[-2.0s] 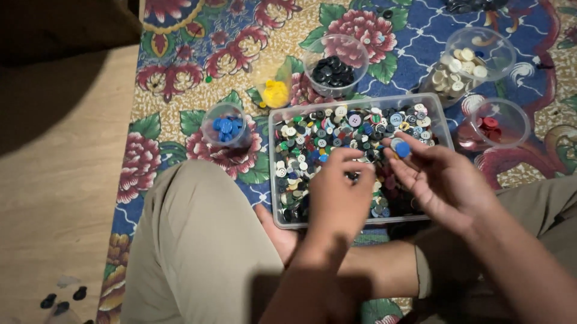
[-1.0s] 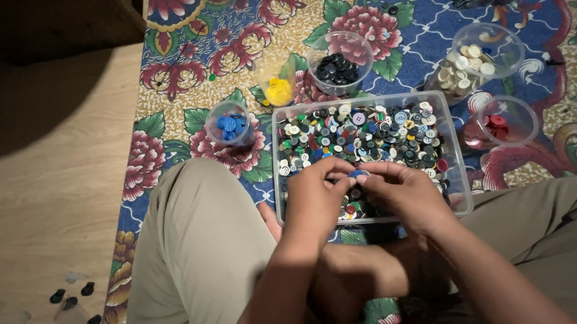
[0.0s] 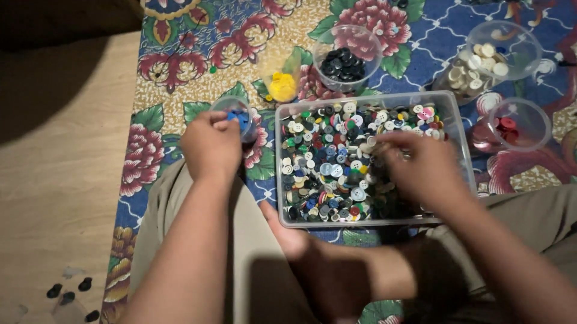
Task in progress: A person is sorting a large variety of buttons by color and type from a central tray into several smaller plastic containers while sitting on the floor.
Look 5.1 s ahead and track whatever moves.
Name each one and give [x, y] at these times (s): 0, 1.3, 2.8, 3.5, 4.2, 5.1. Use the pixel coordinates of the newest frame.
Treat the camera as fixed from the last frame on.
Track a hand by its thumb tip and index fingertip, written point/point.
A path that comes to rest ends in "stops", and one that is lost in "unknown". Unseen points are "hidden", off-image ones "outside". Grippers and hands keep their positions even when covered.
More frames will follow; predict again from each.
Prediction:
left hand: [232, 126]/[225, 122] [366, 221]/[376, 222] [338, 210]/[341, 191] [338, 211]/[344, 197] [307, 198]/[324, 180] [327, 203]/[331, 190]
right hand: [387, 154]/[379, 143] [422, 204]/[394, 202] [389, 208]/[358, 185] [364, 200]/[339, 182] [418, 182]/[394, 160] [373, 189]/[366, 180]

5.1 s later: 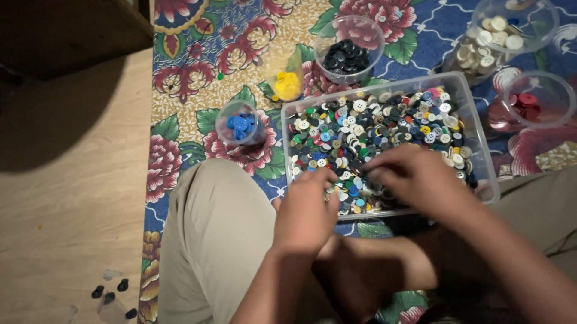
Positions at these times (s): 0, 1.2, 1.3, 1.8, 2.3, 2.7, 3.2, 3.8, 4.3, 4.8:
small dark blue button: hidden [380, 167] [380, 167] [380, 167] [373, 176] [368, 184] [376, 194] hidden hidden hidden
left hand: [332, 197]/[335, 183] [333, 205]/[329, 193] [335, 207]/[334, 195] [339, 200]/[339, 198] [353, 203]/[357, 202] [363, 197]/[365, 195] [365, 202]/[371, 195] [226, 140]/[236, 142] [330, 170]/[313, 143] [395, 182]/[375, 154]
right hand: [378, 179]/[371, 171] [404, 183]/[396, 167] [408, 181]/[401, 165] [387, 179]/[381, 166] [411, 173]/[406, 163] [375, 193]/[371, 179] [378, 209]/[389, 147] [394, 157]/[390, 125] [374, 204]/[363, 186] [424, 175]/[417, 167]

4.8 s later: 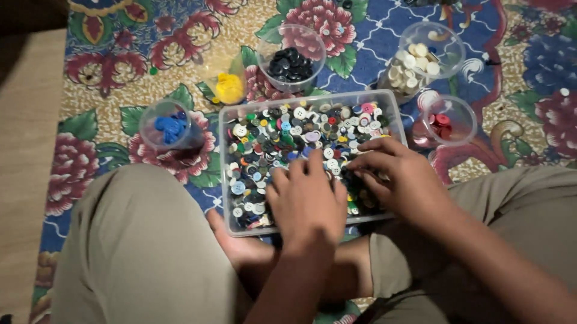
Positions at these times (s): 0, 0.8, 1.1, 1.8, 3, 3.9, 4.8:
white button: hidden hidden hidden hidden hidden [334, 170] [352, 172]
left hand: [337, 185]/[319, 157] [336, 171]/[319, 163] [312, 133]/[311, 113] [333, 135]/[324, 115] [267, 169]/[278, 155] [306, 179]/[312, 171] [306, 176]/[307, 176]
right hand: [361, 178]/[356, 171] [345, 195]/[339, 178] [349, 191]/[340, 178] [352, 190]/[346, 179] [376, 184]/[359, 165] [336, 178]/[330, 166] [371, 170]/[363, 160]

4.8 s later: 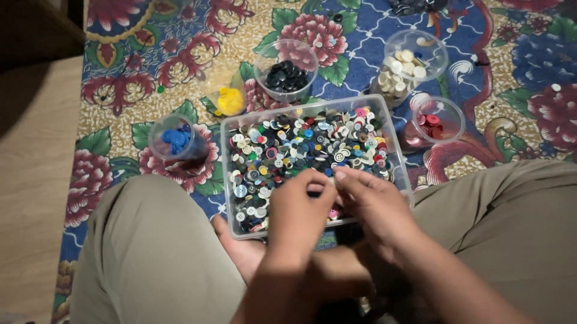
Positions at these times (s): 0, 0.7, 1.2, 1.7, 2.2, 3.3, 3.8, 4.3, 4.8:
white button: [340, 176] [396, 74] hidden hidden hidden hidden hidden hidden hidden
cream button: hidden [321, 191] [322, 186] [400, 82] hidden hidden hidden hidden hidden
left hand: [296, 180]/[297, 181] [320, 195]/[319, 198] [318, 194]/[311, 183] [315, 211]/[314, 182] [307, 208]/[308, 187] [307, 213]/[301, 196] [295, 203]/[297, 192] [292, 201]/[292, 190] [293, 178]/[292, 172]
right hand: [356, 173]/[350, 164] [414, 106]/[423, 80] [327, 183]/[318, 181] [420, 86]/[415, 86] [343, 177]/[349, 152] [336, 211]/[326, 195] [350, 189]/[344, 180] [338, 202]/[332, 175] [351, 163]/[349, 150]

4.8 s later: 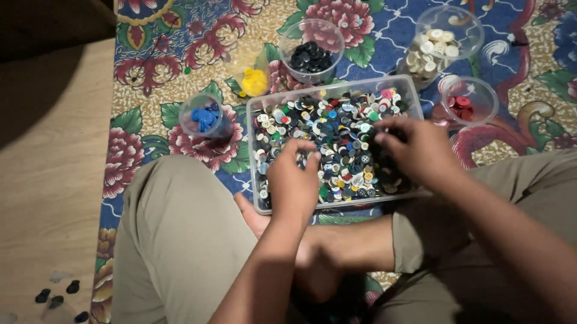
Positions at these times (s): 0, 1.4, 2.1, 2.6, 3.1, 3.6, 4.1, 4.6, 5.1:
black button: hidden hidden hidden hidden hidden hidden [359, 117] [384, 110] [367, 138]
left hand: [317, 157]/[315, 152] [329, 197]/[330, 175] [321, 198]/[320, 176] [324, 172]/[320, 157] [340, 115]/[338, 114] [330, 116]/[333, 122] [329, 133]/[327, 138] [384, 120]/[376, 105] [363, 138]/[364, 132]
right hand: [379, 143]/[377, 130] [388, 183]/[388, 171] [380, 140]/[372, 133] [355, 124]/[360, 116] [351, 122]/[350, 116] [354, 132]/[349, 127] [367, 124]/[360, 122] [396, 114]/[386, 113] [371, 142]/[365, 137]

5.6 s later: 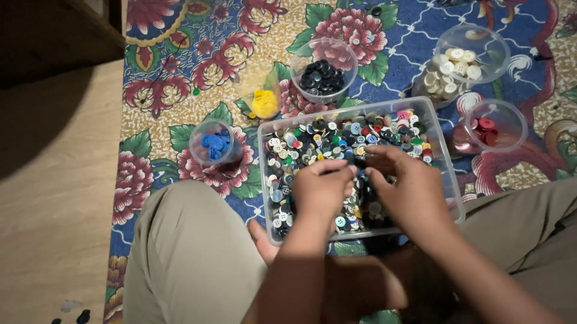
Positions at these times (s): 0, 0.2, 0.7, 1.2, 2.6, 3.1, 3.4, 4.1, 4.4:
small dark button: hidden hidden hidden hidden hidden hidden [389, 154] [367, 182] [365, 184]
left hand: [351, 172]/[344, 165] [328, 113]/[324, 111] [345, 151]/[341, 148] [311, 183]/[304, 160] [336, 199]/[329, 180] [340, 200]/[344, 197] [337, 204]/[342, 200] [360, 188]/[361, 182] [361, 188]/[362, 181]
right hand: [371, 177]/[367, 153] [377, 171]/[368, 151] [367, 187]/[364, 170] [402, 170]/[399, 149] [389, 160]/[388, 160] [388, 169]/[390, 153] [396, 159]/[400, 156] [373, 194]/[366, 190] [387, 182]/[379, 179]

